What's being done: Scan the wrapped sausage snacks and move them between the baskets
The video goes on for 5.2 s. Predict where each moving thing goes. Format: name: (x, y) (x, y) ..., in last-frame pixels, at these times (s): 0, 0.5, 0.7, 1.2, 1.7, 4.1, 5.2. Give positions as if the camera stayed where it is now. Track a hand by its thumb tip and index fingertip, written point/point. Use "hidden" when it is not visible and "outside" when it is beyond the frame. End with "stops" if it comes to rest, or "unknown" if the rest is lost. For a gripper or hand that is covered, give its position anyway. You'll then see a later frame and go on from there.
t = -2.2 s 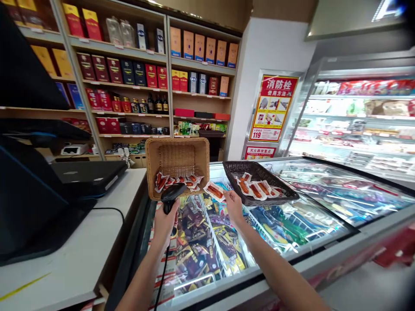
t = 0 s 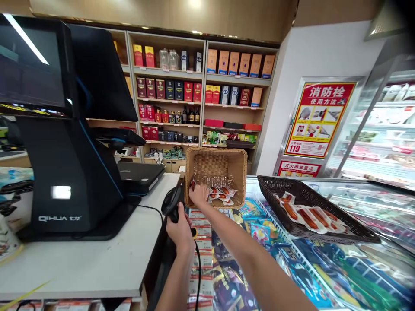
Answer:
black handheld barcode scanner: (172, 200) (186, 201) (208, 201) (228, 212) (221, 204) (204, 201) (228, 210)
wrapped sausage snack: (193, 185) (218, 192) (250, 217) (249, 220) (254, 200) hidden hidden
wrapped sausage snack: hidden hidden hidden hidden hidden (240, 201) (254, 205)
left hand: (181, 202)/(181, 212) (198, 202)/(195, 213) (220, 207)/(210, 217) (239, 222)/(225, 229) (233, 212)/(220, 221) (215, 206)/(208, 216) (238, 221)/(225, 230)
right hand: (192, 188)/(194, 190) (227, 192)/(221, 193) (260, 213)/(253, 217) (261, 215)/(254, 218) (259, 214)/(253, 214) (251, 205)/(247, 213) (266, 209)/(262, 218)

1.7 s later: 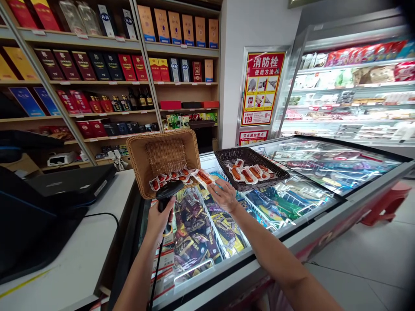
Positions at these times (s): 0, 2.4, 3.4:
black handheld barcode scanner: (167, 193) (152, 194) (178, 195)
wrapped sausage snack: hidden (195, 182) (204, 182)
left hand: (178, 197)/(171, 207) (162, 196)/(159, 207) (187, 202)/(178, 214)

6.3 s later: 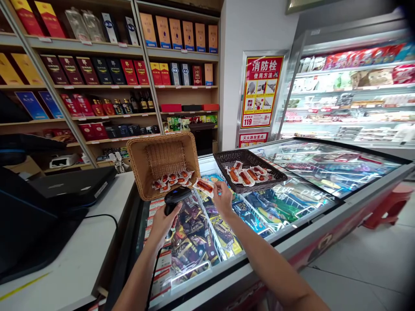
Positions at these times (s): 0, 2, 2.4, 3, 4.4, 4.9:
black handheld barcode scanner: (175, 198) (151, 197) (182, 197) (183, 198) hidden (163, 195)
wrapped sausage snack: hidden (186, 177) (219, 182) (212, 187) hidden hidden
left hand: (183, 204)/(175, 215) (163, 199)/(161, 210) (189, 205)/(179, 215) (190, 206)/(180, 216) unknown
right hand: (217, 185)/(215, 188) (194, 176)/(190, 177) (228, 183)/(224, 186) (221, 185)/(219, 188) (174, 185)/(176, 186) (203, 177)/(205, 180)

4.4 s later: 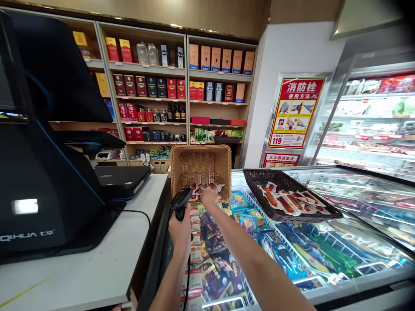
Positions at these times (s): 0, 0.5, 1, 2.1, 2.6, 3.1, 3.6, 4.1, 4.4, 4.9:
black handheld barcode scanner: hidden (200, 202) (211, 203) (184, 199) (185, 200) (186, 200) (216, 208) (216, 207) (216, 207) (199, 199)
wrapped sausage snack: hidden (227, 190) (240, 194) (294, 196) hidden hidden hidden hidden hidden hidden
wrapped sausage snack: hidden hidden hidden hidden hidden (214, 185) (240, 198) (241, 198) (242, 198) (285, 191)
right hand: (204, 193)/(204, 194) (239, 191)/(238, 194) (254, 198)/(249, 200) (290, 192)/(289, 196) (203, 191)/(205, 192) (222, 189)/(219, 192) (253, 204)/(249, 208) (253, 203)/(250, 208) (254, 203)/(251, 208) (285, 190)/(278, 194)

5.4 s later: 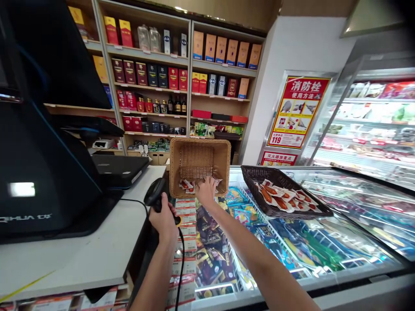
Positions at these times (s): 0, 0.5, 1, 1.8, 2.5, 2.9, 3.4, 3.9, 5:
black handheld barcode scanner: (156, 193) (169, 193) (214, 200) (218, 204) (201, 193) (166, 190) (172, 192) (216, 200) (201, 193)
wrapped sausage snack: hidden (196, 182) (238, 198) (241, 197) (275, 188) hidden hidden hidden hidden
wrapped sausage snack: hidden hidden (193, 184) (193, 184) (193, 184) (193, 184) (197, 185) (243, 196) hidden
left hand: (166, 191)/(164, 202) (180, 193)/(178, 203) (222, 209)/(211, 217) (225, 214)/(214, 221) (212, 200)/(202, 209) (178, 190)/(174, 199) (183, 194)/(180, 204) (225, 210)/(213, 219) (212, 199)/(201, 209)
right hand: (199, 186)/(198, 188) (205, 184)/(203, 185) (251, 200)/(248, 204) (253, 200)/(251, 204) (286, 189)/(282, 189) (219, 183)/(217, 183) (205, 187)/(203, 186) (254, 198)/(250, 200) (305, 182)/(299, 182)

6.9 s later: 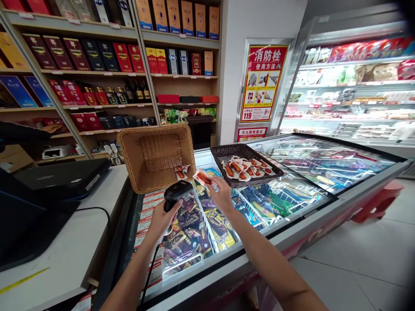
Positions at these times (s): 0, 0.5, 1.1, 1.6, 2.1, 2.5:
black handheld barcode scanner: (176, 192) (171, 190) (140, 189) (148, 190) (159, 190) (173, 191)
wrapped sausage snack: (204, 178) (242, 158) hidden hidden hidden hidden
wrapped sausage snack: hidden hidden hidden (177, 168) (199, 191) (203, 180)
left hand: (184, 200)/(175, 210) (180, 197)/(171, 207) (153, 190)/(151, 203) (159, 193)/(157, 205) (170, 194)/(165, 207) (181, 198)/(173, 209)
right hand: (208, 183)/(207, 180) (241, 163)/(243, 161) (189, 164)/(191, 165) (184, 172)/(183, 170) (207, 184)/(203, 187) (214, 177)/(211, 182)

